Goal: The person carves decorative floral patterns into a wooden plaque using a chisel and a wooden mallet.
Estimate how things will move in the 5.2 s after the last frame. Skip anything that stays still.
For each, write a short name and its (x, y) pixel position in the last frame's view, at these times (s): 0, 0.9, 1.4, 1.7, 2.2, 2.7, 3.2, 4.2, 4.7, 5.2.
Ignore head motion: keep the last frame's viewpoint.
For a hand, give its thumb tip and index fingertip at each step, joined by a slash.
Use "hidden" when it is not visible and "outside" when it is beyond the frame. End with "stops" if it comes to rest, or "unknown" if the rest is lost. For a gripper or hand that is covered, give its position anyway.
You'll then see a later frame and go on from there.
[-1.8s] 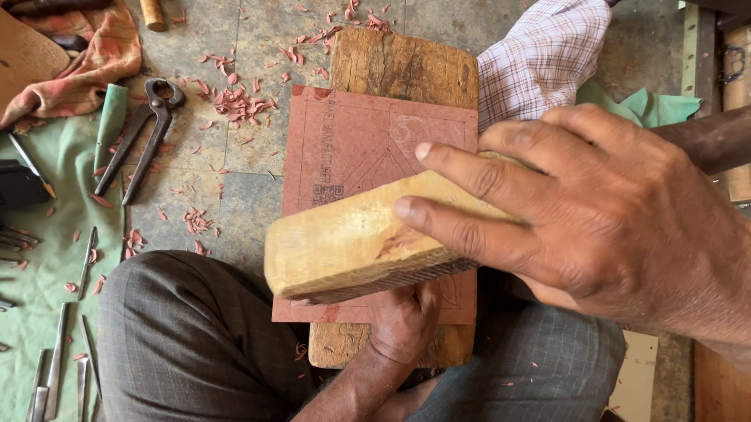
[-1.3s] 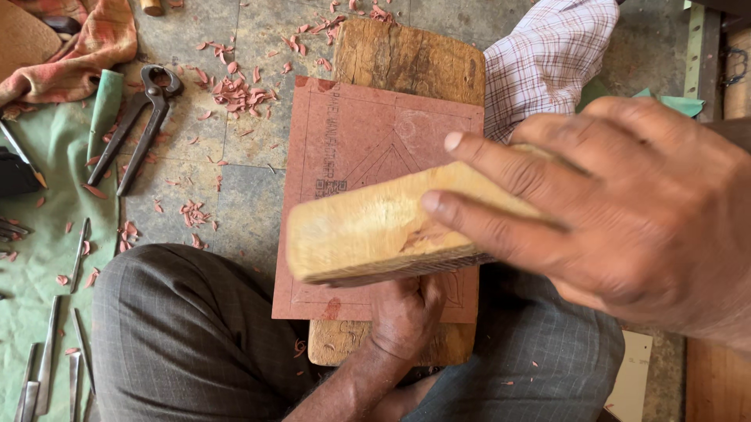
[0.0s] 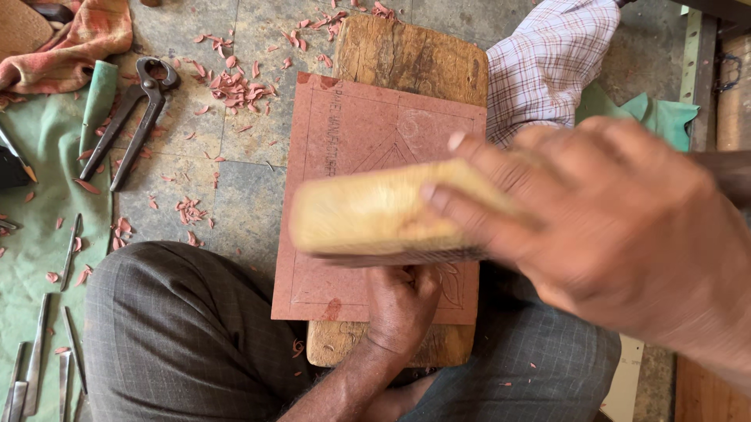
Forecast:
two-tone wooden block mallet: (425, 211) (436, 193) (454, 178) (467, 164) (482, 175) (500, 176) (512, 159) (664, 353) (639, 372) (632, 365)
thin steel chisel: hidden hidden hidden (428, 232) (440, 234) (444, 230) (444, 221) (485, 310) (532, 226) (521, 249)
left hand: (427, 258)/(433, 248) (430, 247)/(433, 249) (439, 244)/(439, 255) (442, 244)/(440, 248) (449, 238)/(443, 242) (450, 236)/(443, 241) (457, 233)/(443, 232) (479, 338)/(479, 328) (505, 253)/(524, 238) (500, 261)/(510, 255)
right hand: (503, 222)/(444, 195) (510, 220)/(453, 168) (540, 241)/(481, 155) (551, 237)/(499, 142) (557, 226)/(509, 138) (572, 238)/(533, 136) (567, 229)/(540, 129) (649, 386)/(644, 335) (644, 388)/(623, 351) (608, 387)/(608, 352)

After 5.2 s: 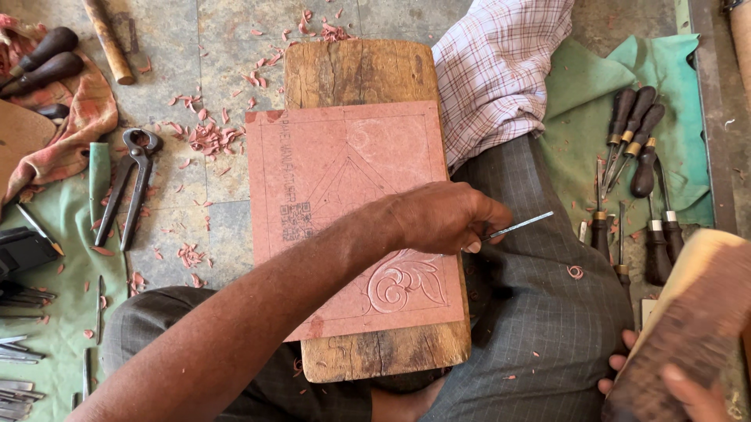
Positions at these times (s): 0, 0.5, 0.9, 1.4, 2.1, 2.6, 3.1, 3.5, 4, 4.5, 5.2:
two-tone wooden block mallet: (686, 334) (653, 266) (648, 261) (644, 240) (620, 223) (605, 217) (603, 212) (612, 216) (609, 254) (606, 297) (590, 345)
thin steel chisel: (499, 232) (496, 232) (493, 232) (494, 231) (482, 220) (479, 218) (480, 220) (481, 225) (487, 239) (493, 252) (496, 269)
left hand: (480, 248)/(489, 240) (480, 251)/(480, 242) (478, 250)/(479, 242) (476, 250)/(470, 240) (474, 242)/(464, 235) (472, 241)/(463, 235) (472, 243)/(464, 236) (474, 246)/(464, 240) (473, 254)/(469, 248) (477, 262)/(471, 254) (471, 274)/(469, 267)
right hand: (657, 364)/(660, 323) (588, 332)/(641, 265) (589, 326)/(649, 255) (579, 314)/(665, 233) (588, 287)/(656, 200) (588, 285)/(647, 197) (583, 282)/(638, 195) (582, 285)/(643, 203) (574, 317)/(651, 247) (558, 350)/(654, 300) (534, 385)/(596, 328)

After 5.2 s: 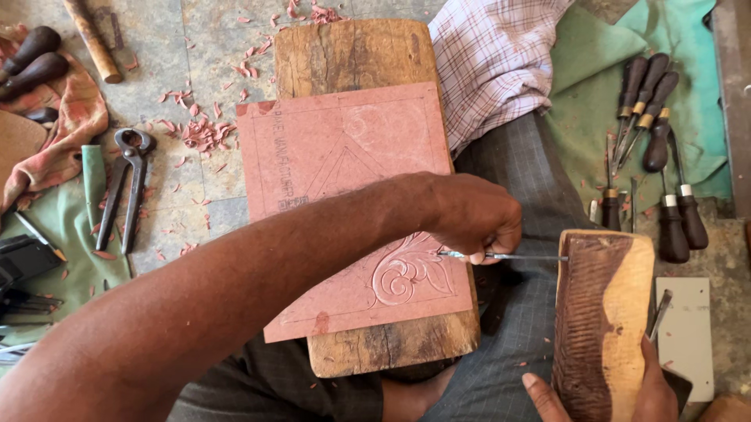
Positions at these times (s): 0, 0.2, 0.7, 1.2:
two-tone wooden block mallet: (603, 331) (600, 334) (591, 332) (565, 319)
thin steel chisel: (502, 256) (500, 258) (498, 263) (475, 254)
left hand: (476, 262)/(474, 255) (474, 264)/(470, 250) (472, 266)/(472, 262) (451, 259)/(449, 256)
right hand: (545, 372)/(609, 312) (540, 375)/(612, 312) (528, 366)/(601, 306) (511, 357)/(567, 290)

